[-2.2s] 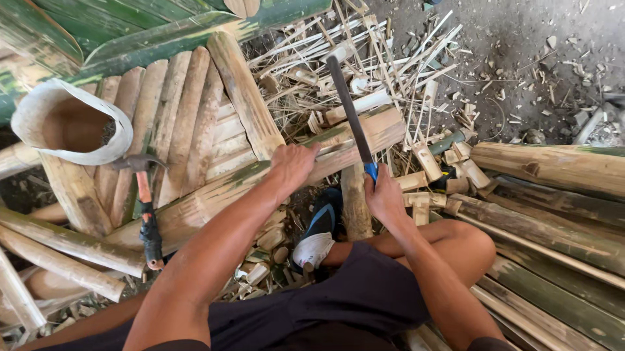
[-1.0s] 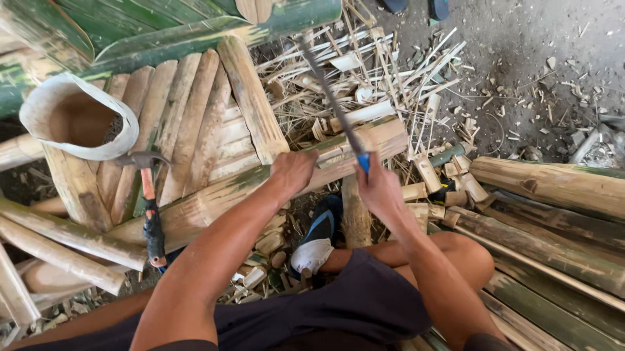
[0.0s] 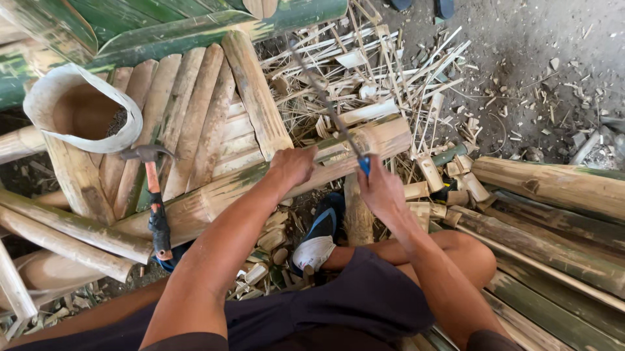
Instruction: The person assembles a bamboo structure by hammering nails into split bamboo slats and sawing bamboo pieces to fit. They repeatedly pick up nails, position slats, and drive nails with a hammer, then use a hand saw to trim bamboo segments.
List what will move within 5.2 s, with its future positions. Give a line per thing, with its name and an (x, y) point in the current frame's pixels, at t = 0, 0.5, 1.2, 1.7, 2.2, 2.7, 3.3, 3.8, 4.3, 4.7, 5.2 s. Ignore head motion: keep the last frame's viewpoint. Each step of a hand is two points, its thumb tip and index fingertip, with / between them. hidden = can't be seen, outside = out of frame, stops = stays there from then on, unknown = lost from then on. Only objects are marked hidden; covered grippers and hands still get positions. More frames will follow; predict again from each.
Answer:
machete with blue handle: (344, 131) (345, 126) (358, 118) (350, 140) (353, 130) stops
claw hammer with orange and black handle: (154, 190) (154, 190) (154, 190) (154, 190) (154, 190) (154, 190) (154, 190) (165, 186) (251, 157) (279, 150) (261, 109)
short greenish-brown bamboo slat: (319, 151) (320, 150) (307, 152) (287, 151) (207, 121) (223, 121) (225, 132) (222, 134) (222, 134) (222, 134) (228, 150)
left hand: (306, 168)/(308, 156) (303, 167)/(308, 154) (305, 164)/(298, 154) (271, 153)/(287, 148) (237, 163)/(219, 135) (231, 150)/(231, 132) (189, 141)/(187, 129) (128, 113)/(135, 110) (119, 111)/(119, 109) (203, 94)/(204, 89) (239, 96)/(237, 95)
right hand: (361, 170)/(371, 161) (362, 166)/(372, 158) (368, 167)/(380, 158) (360, 168)/(365, 160) (277, 138)/(276, 127) (242, 139)/(245, 113) (237, 135)/(250, 116) (172, 200)/(168, 186) (259, 174)/(260, 138) (283, 163)/(290, 132) (279, 125)/(266, 93)

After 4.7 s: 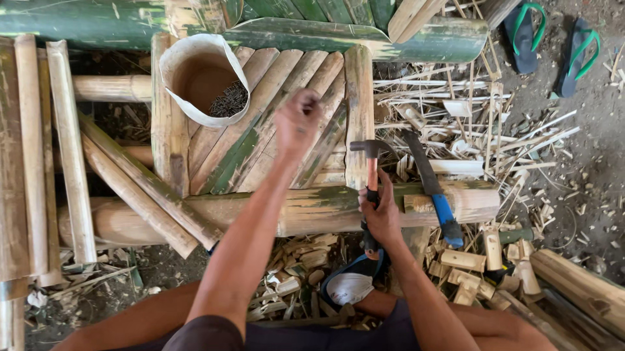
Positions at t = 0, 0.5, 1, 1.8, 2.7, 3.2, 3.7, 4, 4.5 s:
claw hammer with orange and black handle: (372, 189) (379, 148) (365, 132) (361, 129) (364, 133) (363, 134) (368, 140) (366, 137) (354, 131)
short greenish-brown bamboo slat: (320, 150) (308, 163) (306, 167) (305, 166) (303, 168) stops
left hand: (313, 107)/(317, 102) (338, 114)/(336, 112) (339, 115)/(334, 112) (339, 117)/(321, 104) (339, 116)/(335, 115) (332, 117)/(328, 112) (329, 114)/(327, 109) (334, 115)/(330, 113) (334, 114)/(329, 112)
right hand: (363, 198)/(380, 170) (378, 164)/(381, 130) (368, 150)/(359, 110) (367, 148)/(362, 108) (371, 150)/(368, 112) (371, 150)/(366, 113) (374, 153)/(372, 117) (374, 151)/(370, 117) (361, 148)/(350, 114)

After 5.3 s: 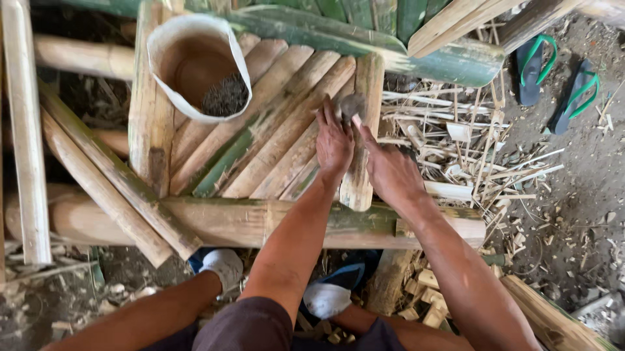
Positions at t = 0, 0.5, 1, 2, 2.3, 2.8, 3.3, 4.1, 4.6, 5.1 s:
claw hammer with orange and black handle: (371, 149) (375, 160) (372, 151) (387, 176) (381, 177) (377, 173) (378, 173) (375, 166) (376, 163) (382, 165)
short greenish-brown bamboo slat: (306, 175) (305, 174) (303, 177) (327, 164) (327, 164) (327, 164) (306, 177) stops
left hand: (348, 125)/(324, 94) (333, 129)/(321, 94) (332, 127)/(322, 91) (235, 86)/(236, 84) (233, 91)/(234, 92) (312, 115)/(326, 106) (350, 131)/(346, 126) (350, 132)/(341, 125) (353, 130)/(337, 109) (345, 140)/(336, 107)
right hand: (377, 165)/(365, 129) (372, 161)/(365, 126) (377, 164)/(367, 128) (379, 183)/(397, 166) (375, 184)/(391, 167) (372, 180)/(387, 164) (374, 177)/(388, 156) (375, 181)/(374, 142) (373, 178)/(376, 135) (380, 174)/(379, 134)

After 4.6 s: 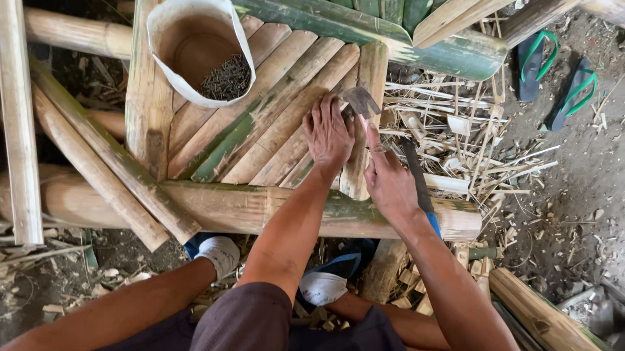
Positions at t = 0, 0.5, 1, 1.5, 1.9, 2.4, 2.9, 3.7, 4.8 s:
claw hammer with orange and black handle: (375, 151) (380, 154) (387, 153) (382, 149) (334, 185) (338, 181) (341, 182) (358, 231) (355, 218)
short greenish-brown bamboo slat: (302, 168) (300, 168) (302, 173) (300, 169) (334, 164) stops
left hand: (352, 119)/(336, 97) (344, 129)/(335, 95) (337, 123)/(333, 95) (336, 126)/(333, 97) (281, 101)/(287, 91) (234, 75)/(238, 70) (257, 128)/(260, 124) (302, 189)/(299, 181) (302, 190)/(299, 185)
right hand: (372, 167)/(375, 122) (379, 162)/(378, 122) (383, 164)/(384, 128) (385, 166)/(382, 128) (334, 193)/(344, 165) (329, 189)/(343, 167) (333, 189)/(345, 166) (356, 242)/(364, 209) (352, 227)/(359, 189)

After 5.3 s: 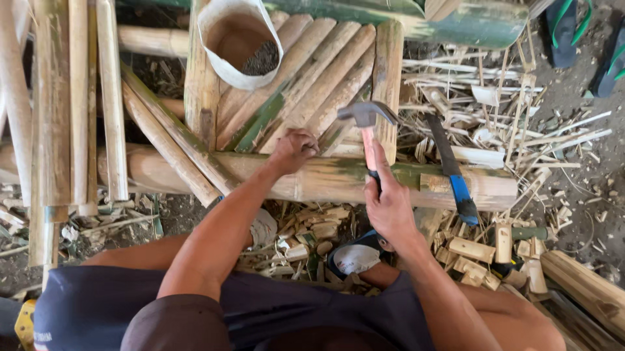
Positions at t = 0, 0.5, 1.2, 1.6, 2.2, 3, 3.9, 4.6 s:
claw hammer with orange and black handle: (373, 169) (355, 173) (348, 179) (348, 176) (351, 175) (368, 178) (358, 168) (352, 184)
left hand: (314, 149)/(314, 148) (335, 143)/(331, 91) (335, 144)/(327, 87) (326, 126)/(328, 93) (255, 68)/(257, 68) (313, 155)/(317, 151) (318, 154)/(316, 153) (299, 147)/(302, 137)
right hand: (371, 180)/(380, 142) (363, 180)/(358, 144) (357, 189)/(353, 159) (350, 190)/(349, 157) (347, 185)/(359, 157) (366, 188)/(373, 158) (355, 177)/(361, 141) (355, 187)/(367, 154)

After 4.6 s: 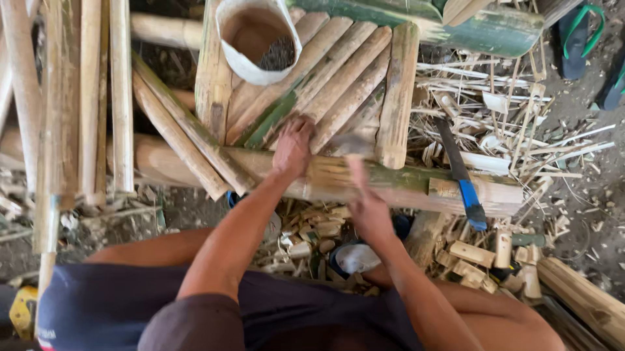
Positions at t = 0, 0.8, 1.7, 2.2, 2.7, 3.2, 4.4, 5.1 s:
claw hammer with orange and black handle: (360, 185) (351, 177) (373, 175) (374, 172) (372, 175) (371, 174) (373, 171) (384, 160)
left hand: (306, 144)/(311, 134) (304, 134)/(313, 127) (265, 57)/(266, 55) (274, 55)/(281, 50) (321, 149)/(322, 140) (330, 154)/(328, 151) (332, 154)/(327, 151) (323, 138)/(324, 135)
right hand: (363, 188)/(378, 156) (351, 190)/(348, 159) (365, 179)/(380, 161) (365, 174)/(379, 157) (364, 179)/(379, 161) (365, 177)/(378, 157) (370, 184)/(377, 148) (383, 174)/(391, 133)

